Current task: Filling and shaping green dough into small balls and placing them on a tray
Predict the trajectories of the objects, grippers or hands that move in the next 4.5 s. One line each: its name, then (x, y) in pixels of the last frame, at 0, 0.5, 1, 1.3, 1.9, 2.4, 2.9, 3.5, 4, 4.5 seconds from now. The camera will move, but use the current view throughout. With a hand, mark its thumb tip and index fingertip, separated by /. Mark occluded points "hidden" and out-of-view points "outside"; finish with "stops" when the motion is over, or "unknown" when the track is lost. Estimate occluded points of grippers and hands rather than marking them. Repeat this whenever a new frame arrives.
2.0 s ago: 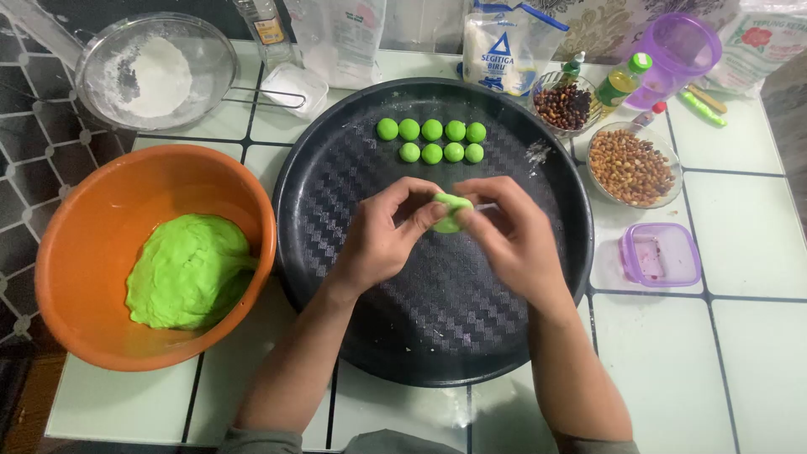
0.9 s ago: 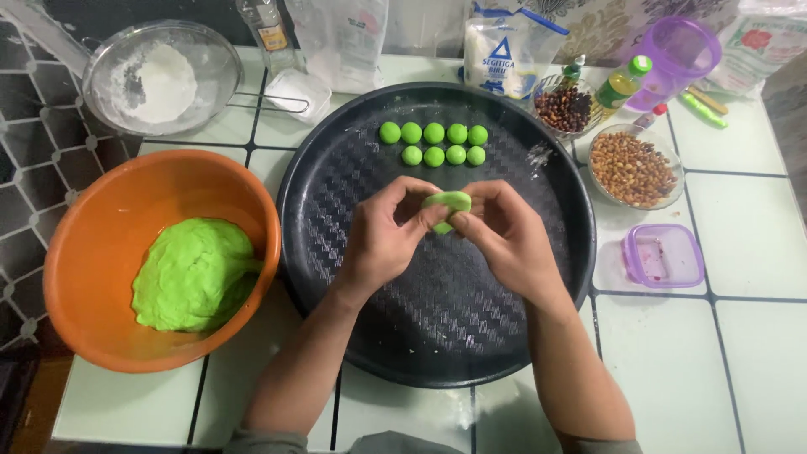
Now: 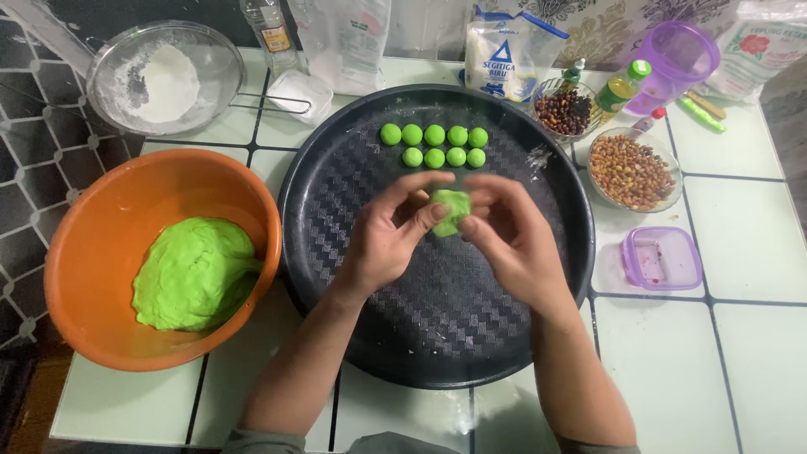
small piece of green dough: (449, 211) (452, 204) (457, 203) (453, 198) (455, 195) (464, 186) (460, 205) (453, 206) (452, 212) (453, 212)
left hand: (441, 211)/(445, 178) (451, 222)/(447, 182) (446, 217)/(448, 181) (436, 200)/(432, 184) (448, 201)/(439, 201) (444, 219)/(462, 194) (447, 221)/(448, 180) (451, 222)/(451, 183) (448, 222)/(451, 183) (445, 222)/(449, 192)
right hand: (463, 221)/(468, 181) (465, 219)/(465, 186) (473, 211)/(482, 192) (466, 212)/(472, 190) (471, 198)/(473, 190) (468, 200)/(478, 178) (471, 210)/(476, 192) (465, 219)/(468, 197) (468, 216)/(459, 188) (465, 223)/(466, 188)

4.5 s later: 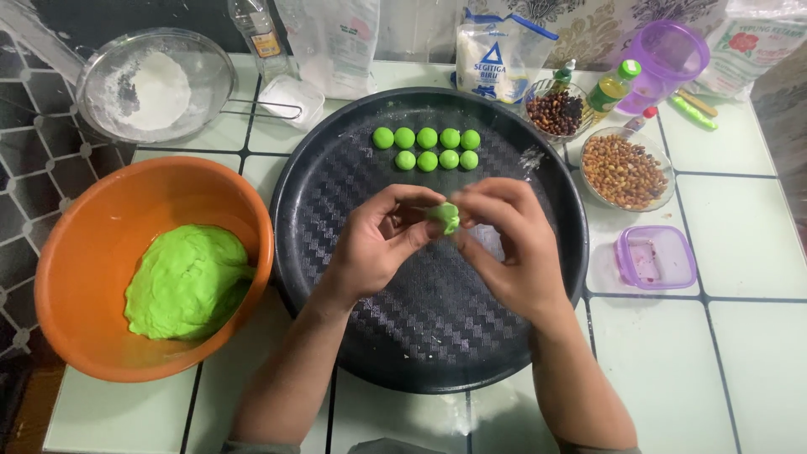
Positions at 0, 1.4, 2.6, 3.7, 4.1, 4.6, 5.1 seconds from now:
small piece of green dough: (445, 217) (453, 219) (455, 227) (411, 248) (391, 241) (391, 231) (389, 233)
left hand: (438, 227)/(441, 196) (452, 241)/(451, 199) (458, 245)/(462, 213) (377, 177)/(432, 162) (349, 179)/(403, 154) (362, 165)/(413, 152) (352, 169)/(399, 150)
right hand: (458, 228)/(458, 193) (469, 217)/(469, 199) (473, 233)/(473, 217) (422, 262)/(415, 233) (405, 247)/(404, 224) (390, 244)/(385, 233) (398, 264)/(390, 238)

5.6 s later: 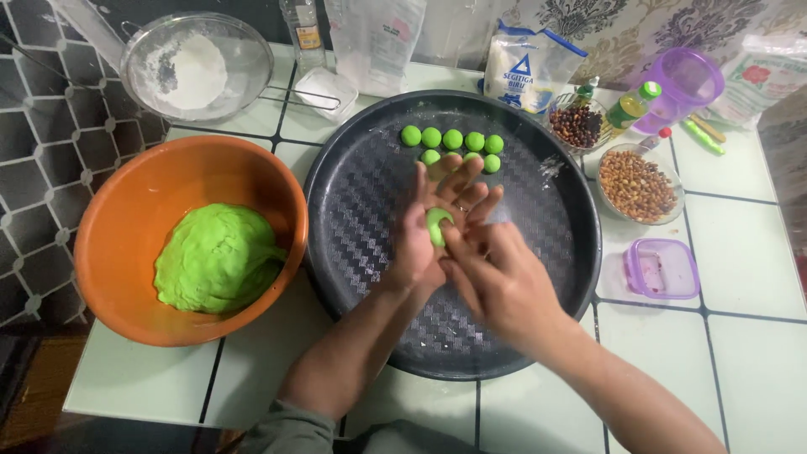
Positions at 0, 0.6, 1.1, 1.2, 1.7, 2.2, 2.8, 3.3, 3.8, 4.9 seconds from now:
left hand: (417, 169)/(456, 158) (406, 167)/(457, 156) (394, 159)/(445, 147) (394, 163)/(450, 149) (397, 157)/(452, 143) (402, 161)/(454, 154) (396, 158)/(460, 132) (395, 158)/(462, 135) (418, 206)/(456, 151) (412, 158)/(482, 145)
right hand: (450, 262)/(442, 232) (451, 280)/(445, 237) (461, 262)/(455, 219) (442, 273)/(438, 231) (439, 274)/(433, 227) (443, 275)/(445, 226) (466, 233)/(462, 194) (453, 248)/(457, 231) (418, 246)/(399, 180) (401, 250)/(394, 201)

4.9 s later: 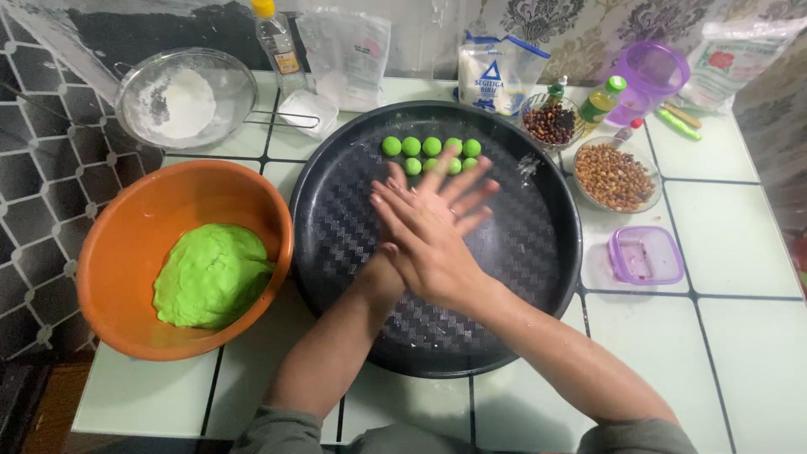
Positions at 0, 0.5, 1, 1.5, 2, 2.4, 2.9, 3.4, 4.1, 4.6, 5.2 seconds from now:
left hand: (386, 160)/(455, 143) (391, 158)/(445, 141) (380, 145)/(441, 126) (369, 155)/(442, 127) (376, 164)/(444, 133) (373, 168)/(439, 134) (380, 204)/(440, 149) (369, 160)/(437, 132) (351, 166)/(414, 133) (392, 179)/(452, 146) (378, 165)/(441, 129)
right hand: (382, 248)/(371, 200) (413, 186)/(405, 146) (385, 228)/(374, 186) (420, 199)/(410, 155) (389, 247)/(376, 205) (393, 243)/(379, 202) (403, 218)/(396, 179) (392, 243)/(371, 207) (399, 236)/(387, 201) (388, 232)/(377, 189) (398, 214)/(386, 164)

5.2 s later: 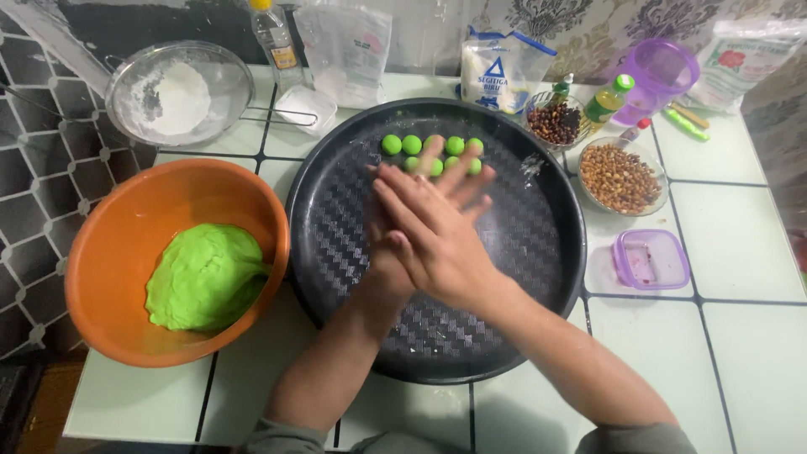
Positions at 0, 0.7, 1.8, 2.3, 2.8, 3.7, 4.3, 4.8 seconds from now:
small piece of green dough: hidden (421, 230) (440, 238) (431, 242) (436, 245) (448, 246) (439, 247) (437, 239)
left hand: (378, 175)/(443, 138) (367, 168)/(430, 132) (399, 180)/(460, 158) (395, 183)/(458, 161) (400, 183)/(459, 167) (408, 187)/(459, 175) (415, 190)/(446, 204) (399, 179)/(443, 187)
right hand: (398, 227)/(386, 174) (507, 202)/(492, 168) (452, 264)/(444, 232) (443, 263)/(436, 240) (442, 279)/(432, 246) (459, 274)/(448, 244) (643, 176)/(640, 167) (621, 191)/(621, 187)

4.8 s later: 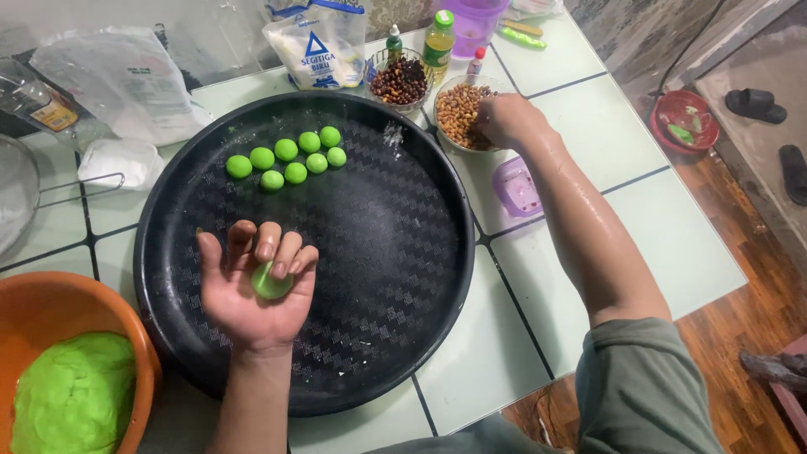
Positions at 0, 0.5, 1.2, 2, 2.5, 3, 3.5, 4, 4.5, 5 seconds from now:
small piece of green dough: (272, 280) (274, 276) (271, 279) (265, 281) (240, 276) (245, 284) (227, 304) (235, 306) (227, 291) (229, 283)
left hand: (199, 234)/(247, 226) (206, 234)/(250, 228) (206, 234)/(252, 230) (203, 235)/(246, 231) (171, 229)/(217, 212) (162, 245)/(205, 200) (160, 258)/(201, 220) (168, 261)/(215, 224) (171, 252)/(207, 209) (171, 245)/(213, 208)
right hand: (478, 128)/(478, 123) (485, 122)/(489, 116) (458, 114)/(459, 106) (459, 115)/(463, 110) (480, 82)/(473, 82) (278, 286)/(276, 274) (233, 320)/(228, 306) (239, 333)/(244, 310) (243, 296)/(214, 269) (248, 285)/(240, 276)

